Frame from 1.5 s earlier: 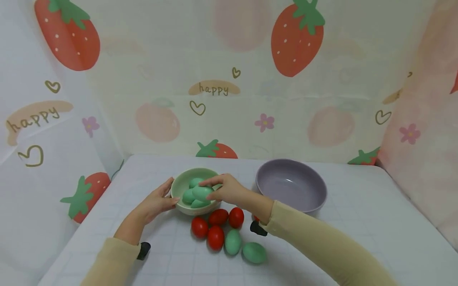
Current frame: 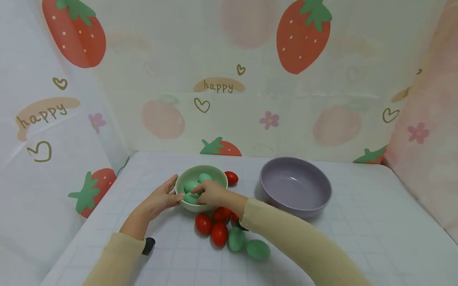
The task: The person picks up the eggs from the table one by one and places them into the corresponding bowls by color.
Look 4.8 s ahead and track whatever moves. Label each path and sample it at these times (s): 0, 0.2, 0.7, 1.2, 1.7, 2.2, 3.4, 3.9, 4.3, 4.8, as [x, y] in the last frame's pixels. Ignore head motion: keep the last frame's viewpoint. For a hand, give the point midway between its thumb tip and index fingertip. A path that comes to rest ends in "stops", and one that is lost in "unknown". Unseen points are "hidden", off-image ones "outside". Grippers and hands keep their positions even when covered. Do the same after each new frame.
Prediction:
mint green egg: [258, 249] [258, 249] [258, 249] [258, 249] [258, 249] [258, 250] [257, 233] [245, 220] [232, 207] [213, 194]
right hand: [193, 194] [200, 189] [229, 199] [247, 224] [257, 246] [258, 245] [253, 232] [241, 218] [228, 206] [212, 192]

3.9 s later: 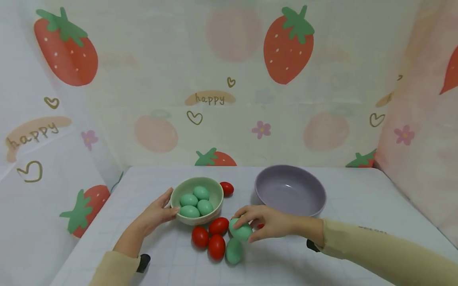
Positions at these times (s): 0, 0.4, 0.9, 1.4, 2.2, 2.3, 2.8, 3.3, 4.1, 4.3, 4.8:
mint green egg: [240, 230] [227, 217] [207, 205] [205, 205] [200, 208] [199, 209] [203, 209] stops
right hand: [237, 227] [224, 216] [207, 202] [202, 200] [199, 206] [199, 205] [205, 194] [224, 199] [232, 230] [230, 234] [226, 242]

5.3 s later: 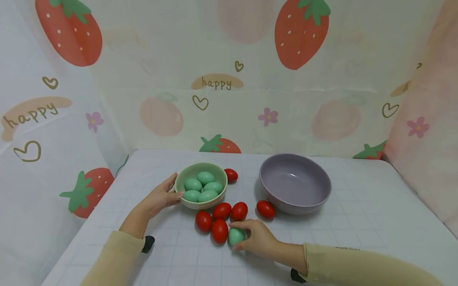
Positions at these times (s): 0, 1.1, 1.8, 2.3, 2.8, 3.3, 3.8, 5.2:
mint green egg: [237, 238] [238, 223] [233, 212] [228, 206] [220, 199] [210, 191] [203, 188] [201, 184]
right hand: [228, 231] [230, 218] [225, 206] [220, 200] [212, 193] [205, 186] [198, 182] [281, 166]

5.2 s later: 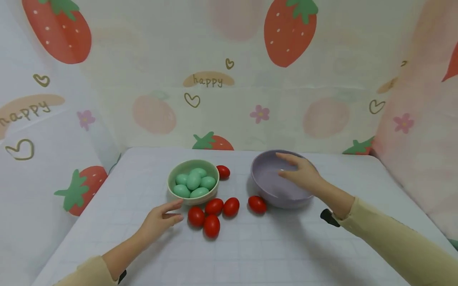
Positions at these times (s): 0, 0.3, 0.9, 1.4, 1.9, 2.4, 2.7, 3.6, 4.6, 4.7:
red egg: [196, 216] [196, 216] [196, 218] [198, 219] [198, 218] [194, 219] [197, 216] [222, 196] [247, 188] [249, 188]
left hand: [185, 204] [193, 209] [199, 213] [201, 212] [202, 211] [198, 212] [200, 209] [224, 190] [246, 181] [248, 180]
right hand: [271, 162] [294, 163] [308, 169] stops

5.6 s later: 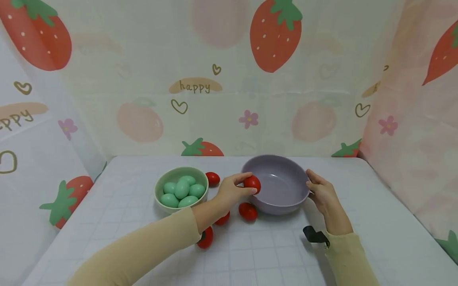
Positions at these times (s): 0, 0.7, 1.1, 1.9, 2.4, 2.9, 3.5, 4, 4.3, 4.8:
red egg: [252, 185] [263, 176] [272, 177] [275, 187] [276, 189] [280, 188] stops
left hand: [250, 178] [261, 170] [270, 172] [275, 183] [273, 182] [272, 178] [257, 171] [236, 180] [228, 187] [212, 198]

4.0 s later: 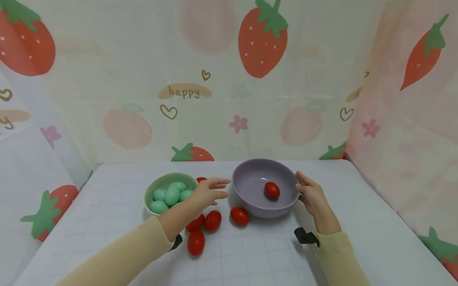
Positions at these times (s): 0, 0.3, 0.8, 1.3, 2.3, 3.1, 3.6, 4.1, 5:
red egg: [196, 243] [196, 243] [196, 243] [196, 243] [197, 241] [200, 237] [211, 225] [225, 220] [242, 189]
left hand: [227, 184] [219, 191] [203, 203] [194, 225] [203, 236] [205, 230] [215, 219] [227, 211] [241, 182]

